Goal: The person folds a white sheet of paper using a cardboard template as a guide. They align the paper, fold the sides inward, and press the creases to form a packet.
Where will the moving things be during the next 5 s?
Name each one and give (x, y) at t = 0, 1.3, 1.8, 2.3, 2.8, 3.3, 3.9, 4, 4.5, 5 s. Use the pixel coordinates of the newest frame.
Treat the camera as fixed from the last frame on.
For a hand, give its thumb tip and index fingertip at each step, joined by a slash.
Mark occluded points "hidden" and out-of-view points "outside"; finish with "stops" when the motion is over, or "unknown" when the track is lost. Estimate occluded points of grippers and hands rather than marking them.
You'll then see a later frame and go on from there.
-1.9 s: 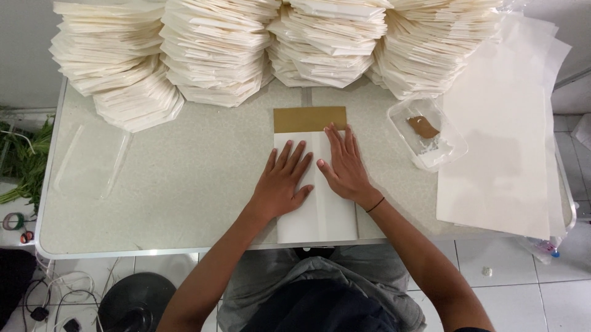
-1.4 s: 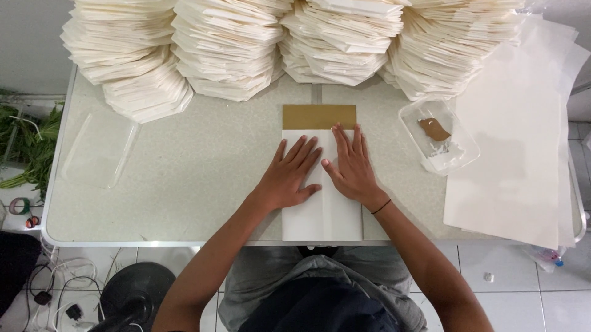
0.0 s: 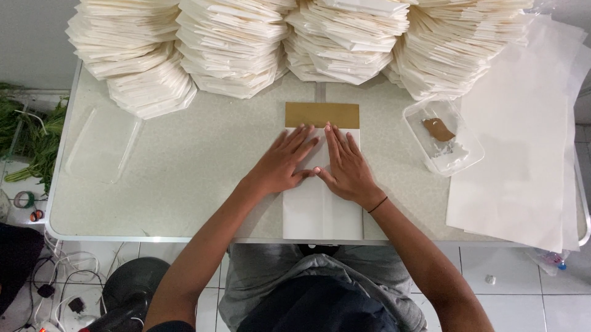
left hand: (317, 173)/(321, 137) (317, 177)/(332, 161) (317, 176)/(331, 160) (319, 176)/(325, 159) (319, 176)/(302, 128) (320, 178)/(311, 132) (294, 288)/(314, 235) (289, 263)/(317, 232) (309, 169)/(306, 149) (311, 167)/(308, 149)
right hand: (312, 167)/(324, 129) (321, 232)/(327, 181) (360, 274)/(344, 218) (323, 169)/(334, 116) (315, 167)/(326, 113) (317, 166)/(320, 120) (316, 163)/(325, 116) (317, 162)/(326, 116) (309, 173)/(328, 118) (335, 199)/(353, 158)

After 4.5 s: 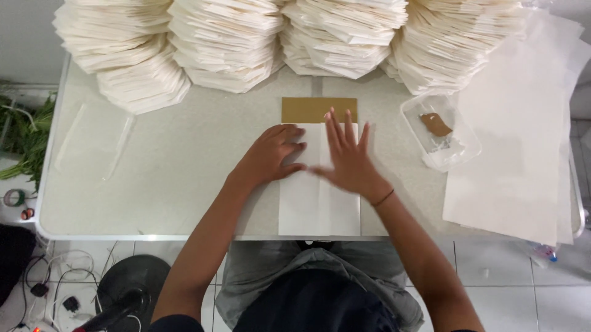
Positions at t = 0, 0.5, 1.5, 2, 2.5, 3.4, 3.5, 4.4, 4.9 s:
right hand: (307, 173)/(326, 117) (333, 199)/(351, 158) (374, 217)/(388, 176) (432, 166)/(465, 146) (431, 168)/(451, 162) (454, 158)/(461, 146) (497, 149)/(466, 145) (436, 163)/(454, 148) (434, 163)/(442, 164)

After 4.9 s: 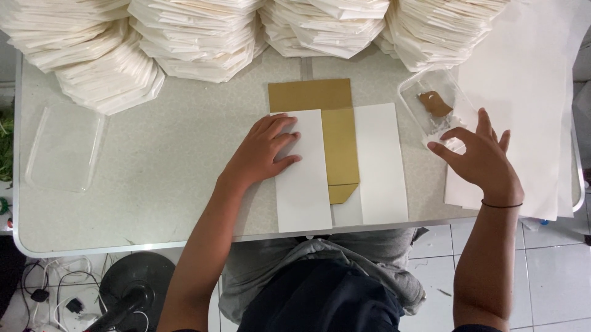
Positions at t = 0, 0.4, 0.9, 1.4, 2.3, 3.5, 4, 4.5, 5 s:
right hand: (430, 145)/(437, 145) (430, 144)/(438, 142) (442, 113)/(391, 118) (319, 134)/(314, 118) (330, 133)/(314, 130) (334, 133)/(314, 136) (334, 135)/(314, 137) (335, 131)/(312, 125) (332, 131)/(314, 126)

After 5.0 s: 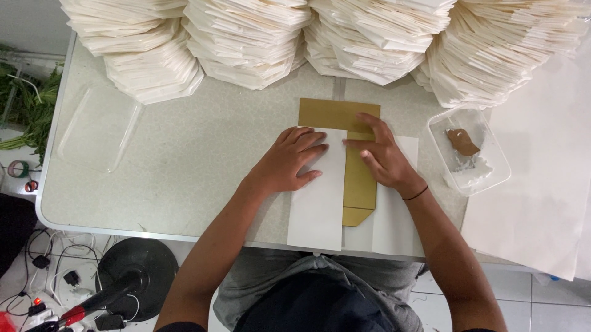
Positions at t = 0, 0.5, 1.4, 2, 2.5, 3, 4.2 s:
right hand: (363, 152)/(344, 144) (366, 155)/(349, 139) (453, 192)/(468, 172) (455, 191)/(465, 179) (455, 189)/(467, 177) (462, 166)/(409, 164) (355, 163)/(344, 158)

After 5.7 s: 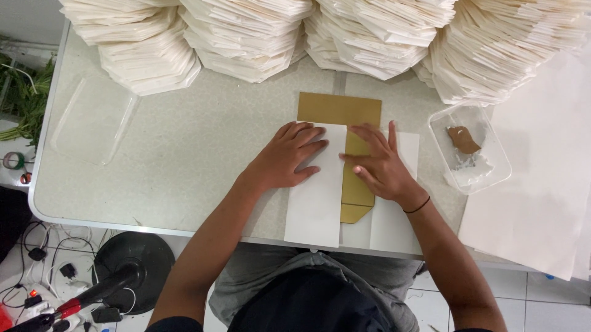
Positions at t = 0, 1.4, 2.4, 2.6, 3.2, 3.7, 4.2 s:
right hand: (353, 168)/(341, 162) (352, 188)/(337, 185) (343, 192)/(341, 185) (348, 196)/(337, 188) (351, 177)/(343, 150) (378, 191)/(351, 154) (336, 220)/(333, 183)

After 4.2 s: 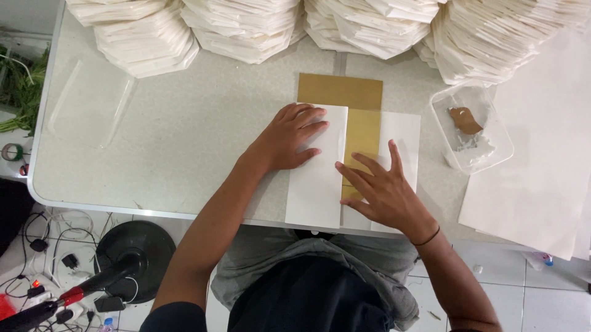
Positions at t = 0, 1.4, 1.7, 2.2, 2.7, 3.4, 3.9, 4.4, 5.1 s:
right hand: (338, 203)/(335, 167) (341, 184)/(340, 164) (337, 224)/(337, 201) (328, 206)/(341, 179) (343, 203)/(341, 183) (348, 228)/(336, 216) (336, 223)/(335, 198) (333, 207)/(338, 180) (338, 209)/(343, 185)

